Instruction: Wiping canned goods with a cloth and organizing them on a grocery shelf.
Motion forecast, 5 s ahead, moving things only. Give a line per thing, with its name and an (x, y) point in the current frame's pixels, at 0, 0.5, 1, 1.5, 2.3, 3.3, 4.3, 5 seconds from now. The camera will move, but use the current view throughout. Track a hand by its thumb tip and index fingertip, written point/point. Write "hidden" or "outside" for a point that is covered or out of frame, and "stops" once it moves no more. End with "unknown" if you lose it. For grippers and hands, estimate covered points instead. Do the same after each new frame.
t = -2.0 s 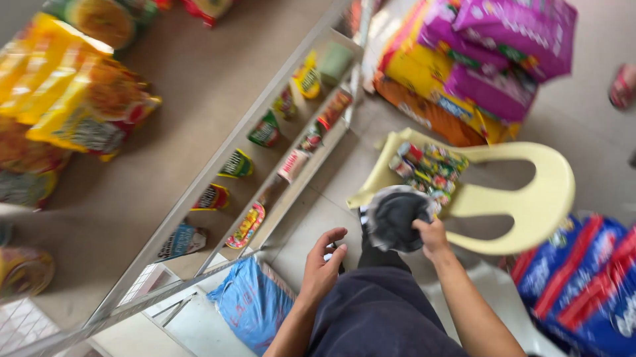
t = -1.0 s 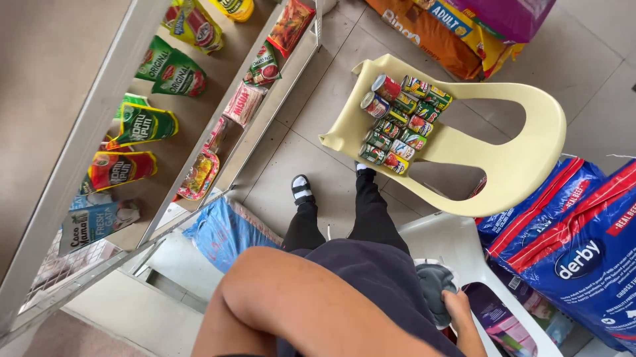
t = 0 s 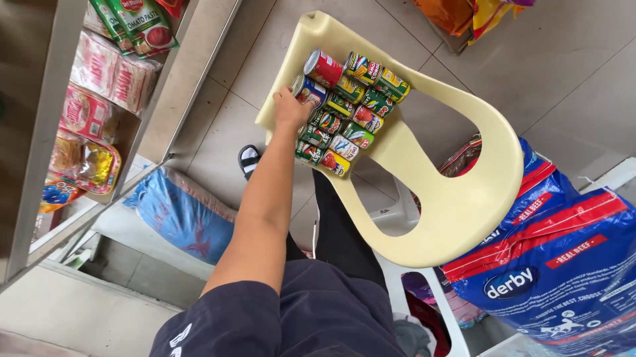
grey and white cloth: hidden hidden (430, 296) (501, 241) outside outside outside outside
blue corned beef can: (310, 92) (315, 88) (307, 122) (149, 349) hidden hidden hidden outside
left hand: (313, 103)/(289, 89) (319, 98)/(312, 93) (304, 128)/(311, 128) outside/(172, 283) outside outside outside outside

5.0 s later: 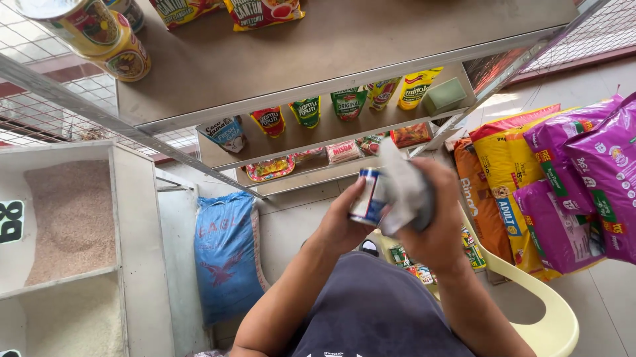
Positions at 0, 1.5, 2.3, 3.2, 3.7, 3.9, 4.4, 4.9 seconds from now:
grey and white cloth: (405, 188) (408, 172) (423, 177) (421, 184) (407, 185) (410, 192) (415, 175) (398, 209)
left hand: (363, 186)/(387, 181) (365, 175)/(385, 175) (372, 176)/(394, 183) (367, 167)/(392, 178) (384, 182)/(390, 176) (373, 174)/(391, 187) (389, 192)/(392, 183) (391, 222)/(384, 168)
right hand: (386, 208)/(418, 164) (400, 178)/(420, 151) (418, 187)/(432, 161) (418, 192)/(434, 161) (396, 208)/(415, 159) (403, 200)/(413, 170) (410, 181)/(425, 157) (383, 222)/(392, 187)

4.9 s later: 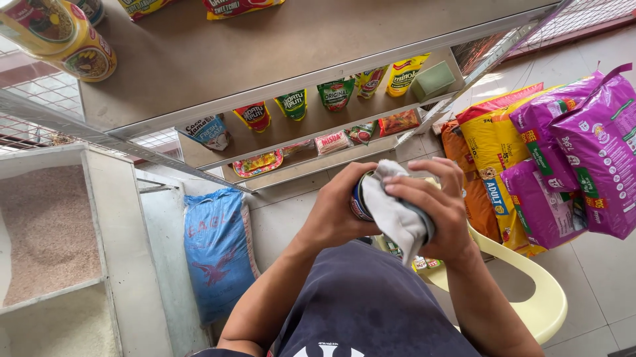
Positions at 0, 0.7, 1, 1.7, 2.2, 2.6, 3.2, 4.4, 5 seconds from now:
grey and white cloth: (397, 210) (356, 236) (348, 230) (283, 243) (301, 253) (320, 238) (465, 227) (506, 237) (405, 241)
blue corned beef can: (364, 197) (334, 195) (318, 194) (279, 199) (291, 199) hidden hidden (457, 198) (386, 187)
left hand: (390, 222)/(381, 166) (362, 226)/(361, 171) (337, 221)/(328, 163) (296, 234)/(295, 178) (305, 224)/(299, 173) (332, 223)/(340, 170) (446, 219)/(470, 165) (467, 219)/(473, 171) (399, 225)/(404, 172)
right hand: (383, 224)/(391, 188) (343, 253)/(347, 214) (327, 235)/(344, 202) (268, 262)/(276, 223) (288, 251)/(299, 227) (312, 243)/(320, 209) (453, 226)/(462, 200) (492, 248)/(501, 210) (396, 259)/(394, 219)

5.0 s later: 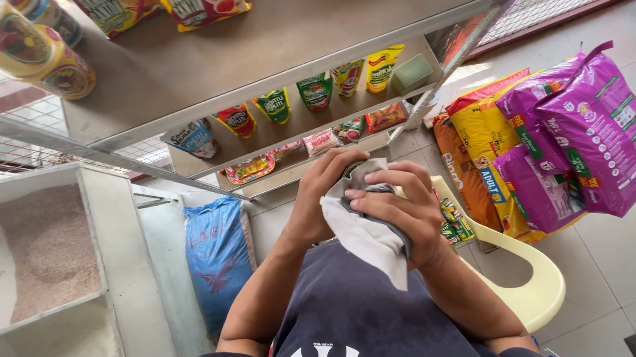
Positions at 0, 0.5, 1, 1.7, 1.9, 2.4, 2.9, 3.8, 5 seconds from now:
grey and white cloth: (366, 220) (290, 240) (262, 239) (280, 250) (312, 254) (356, 220) (369, 219) (371, 209) (446, 157)
blue corned beef can: (351, 172) (278, 192) (278, 197) (277, 204) (296, 199) (330, 208) (344, 170) (351, 152) (416, 141)
left hand: (367, 208)/(365, 155) (295, 213)/(281, 166) (274, 235)/(269, 184) (295, 231)/(286, 177) (315, 232)/(310, 176) (355, 230)/(348, 170) (328, 155)/(356, 155) (330, 142)/(358, 141) (449, 150)/(388, 123)
right hand: (357, 238)/(356, 200) (272, 240)/(286, 213) (250, 237)/(261, 212) (265, 260)/(284, 219) (310, 274)/(307, 222) (341, 223)/(349, 196) (357, 222)/(376, 200) (361, 209)/(368, 188) (439, 156)/(430, 142)

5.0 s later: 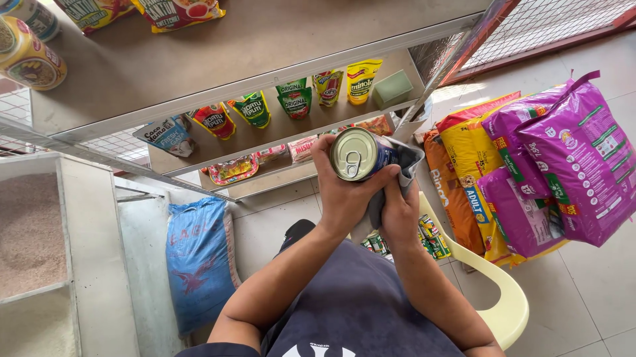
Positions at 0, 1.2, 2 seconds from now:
grey and white cloth: (399, 174) (386, 164) (383, 167)
blue corned beef can: (362, 156) (347, 160) (355, 157)
left hand: (393, 168)/(337, 136) (335, 143)/(338, 142) (345, 140)/(343, 136)
right hand: (392, 173)/(387, 157) (371, 171)/(378, 147) (360, 186)/(386, 148)

